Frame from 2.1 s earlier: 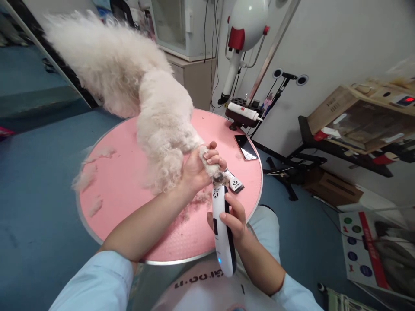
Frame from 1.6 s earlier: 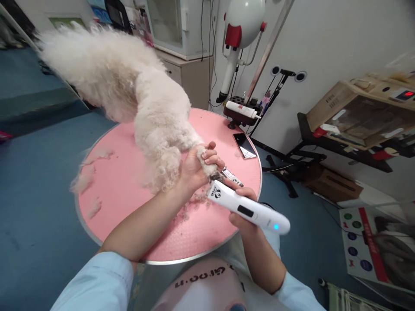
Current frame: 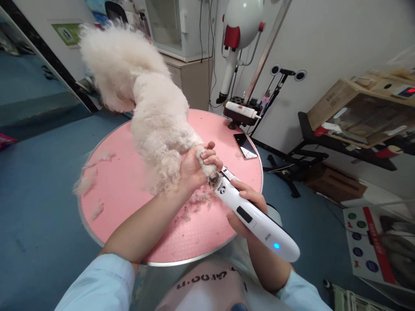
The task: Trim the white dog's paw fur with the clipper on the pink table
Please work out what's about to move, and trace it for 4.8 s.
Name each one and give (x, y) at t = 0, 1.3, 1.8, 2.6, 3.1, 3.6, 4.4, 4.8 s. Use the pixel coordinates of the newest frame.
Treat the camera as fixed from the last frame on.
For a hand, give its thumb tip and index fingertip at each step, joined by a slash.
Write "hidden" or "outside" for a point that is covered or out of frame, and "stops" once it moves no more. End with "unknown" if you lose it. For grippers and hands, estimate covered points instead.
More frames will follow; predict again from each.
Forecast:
white electric clipper with blue light: (255, 221) (248, 195) (248, 191) (253, 179) (250, 181) (251, 201) (246, 216) (249, 209)
fluffy white dog: (153, 109) (153, 108) (160, 104) (158, 103) (158, 108) (153, 115) (158, 114) (160, 112)
left hand: (209, 146)/(210, 144) (207, 146)/(209, 142) (207, 150)/(209, 144) (205, 152)/(201, 146) (209, 153)/(207, 145) (210, 148)/(207, 142) (213, 140)/(209, 136) (215, 139)/(211, 135)
right hand: (231, 211)/(242, 196) (244, 207)/(238, 185) (238, 202)/(237, 181) (239, 180)/(238, 173) (237, 177)/(238, 171) (232, 199)/(241, 184) (221, 212)/(238, 189) (226, 200)/(241, 182)

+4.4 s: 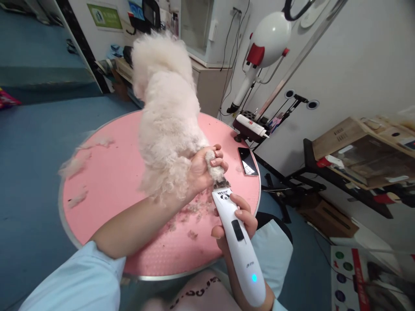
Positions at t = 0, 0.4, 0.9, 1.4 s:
white electric clipper with blue light: (239, 244) (243, 237) (247, 238) (251, 213)
right hand: (212, 233)/(236, 210) (220, 219)/(239, 203) (225, 243)/(251, 214) (229, 208)/(242, 194)

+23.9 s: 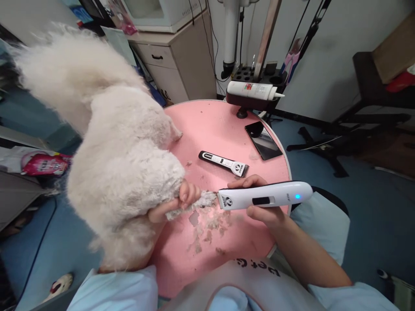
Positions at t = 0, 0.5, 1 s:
white electric clipper with blue light: (265, 195) (256, 190) (251, 199)
right hand: (248, 211)/(244, 189) (244, 204)/(240, 185) (253, 219)/(236, 195)

